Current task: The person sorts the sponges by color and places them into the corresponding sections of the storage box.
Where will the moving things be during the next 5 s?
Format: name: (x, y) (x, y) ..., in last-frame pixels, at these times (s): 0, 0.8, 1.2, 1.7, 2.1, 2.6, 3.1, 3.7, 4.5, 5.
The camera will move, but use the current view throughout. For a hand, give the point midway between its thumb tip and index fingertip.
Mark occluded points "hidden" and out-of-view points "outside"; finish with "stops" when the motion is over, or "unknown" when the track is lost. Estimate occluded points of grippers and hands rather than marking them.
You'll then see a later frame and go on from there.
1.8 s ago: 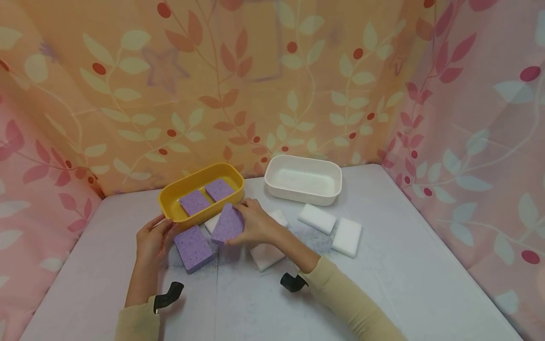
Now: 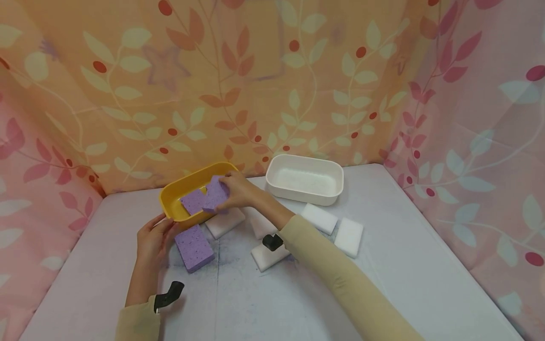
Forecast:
purple sponge: (215, 194) (213, 184) (216, 181) (217, 180) (218, 179) (216, 183) (218, 186) stops
right hand: (215, 196) (212, 186) (216, 183) (218, 183) (219, 180) (217, 187) (217, 189) (217, 187) (218, 192) (215, 202)

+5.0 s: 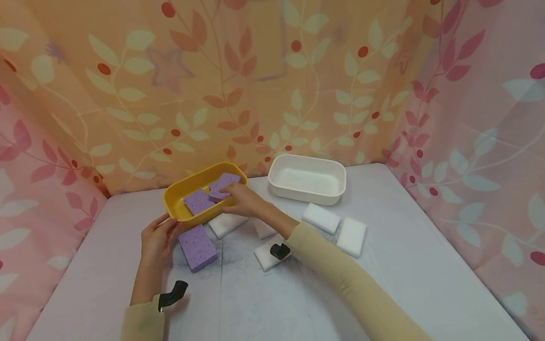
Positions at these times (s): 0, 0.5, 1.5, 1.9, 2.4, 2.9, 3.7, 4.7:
right hand: (218, 202) (213, 212) (193, 242) (197, 242) (197, 245) (199, 249) (196, 254) (198, 245)

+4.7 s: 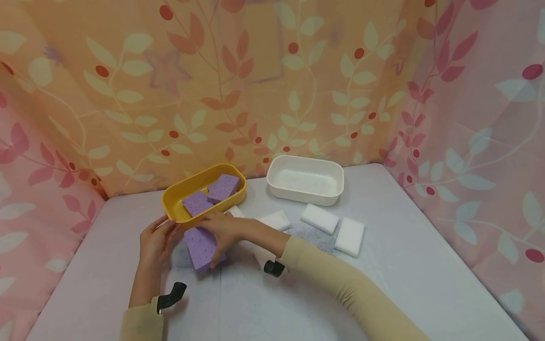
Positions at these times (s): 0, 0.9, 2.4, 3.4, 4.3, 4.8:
purple sponge: (201, 248) (201, 230) (191, 203) (191, 196) (191, 199) (192, 201)
right hand: (197, 246) (199, 231) (190, 204) (188, 196) (189, 200) (190, 202)

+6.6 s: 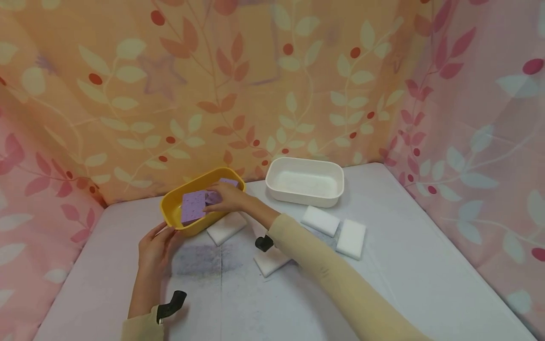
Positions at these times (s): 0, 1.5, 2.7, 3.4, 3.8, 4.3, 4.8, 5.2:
left hand: (166, 225) (166, 225) (166, 225) (164, 225) (164, 225) (165, 225) (168, 222) (176, 218)
right hand: (204, 201) (228, 191) (266, 186) (285, 184) (299, 182) (321, 179) (334, 178) (343, 178)

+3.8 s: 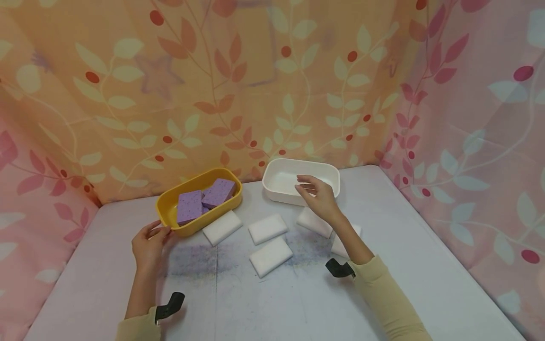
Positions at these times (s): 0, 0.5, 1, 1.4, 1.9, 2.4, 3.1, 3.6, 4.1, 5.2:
white sponge: (222, 227) (222, 227) (222, 227) (222, 227) (222, 227) (222, 227) (224, 226) (224, 226) (226, 227) (240, 221)
left hand: (160, 225) (161, 225) (163, 222) (172, 218) (190, 217) (210, 225) (214, 231) (214, 233) (217, 233) (232, 227)
right hand: (296, 183) (318, 180) (330, 180) (339, 179) (343, 183) (340, 187) stops

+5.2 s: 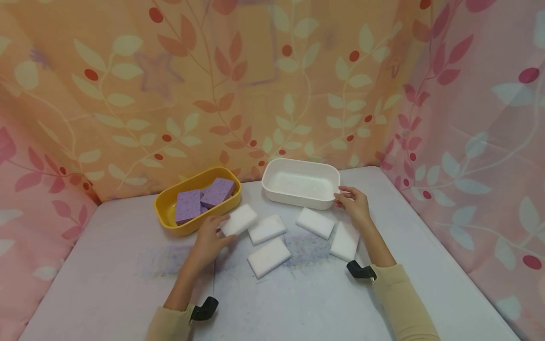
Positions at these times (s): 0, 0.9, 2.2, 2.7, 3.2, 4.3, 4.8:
white sponge: (238, 221) (255, 212) (282, 196) (292, 192) (302, 187) (318, 180) (319, 180)
left hand: (230, 227) (246, 217) (275, 201) (285, 198) (298, 194) (316, 188) (317, 188)

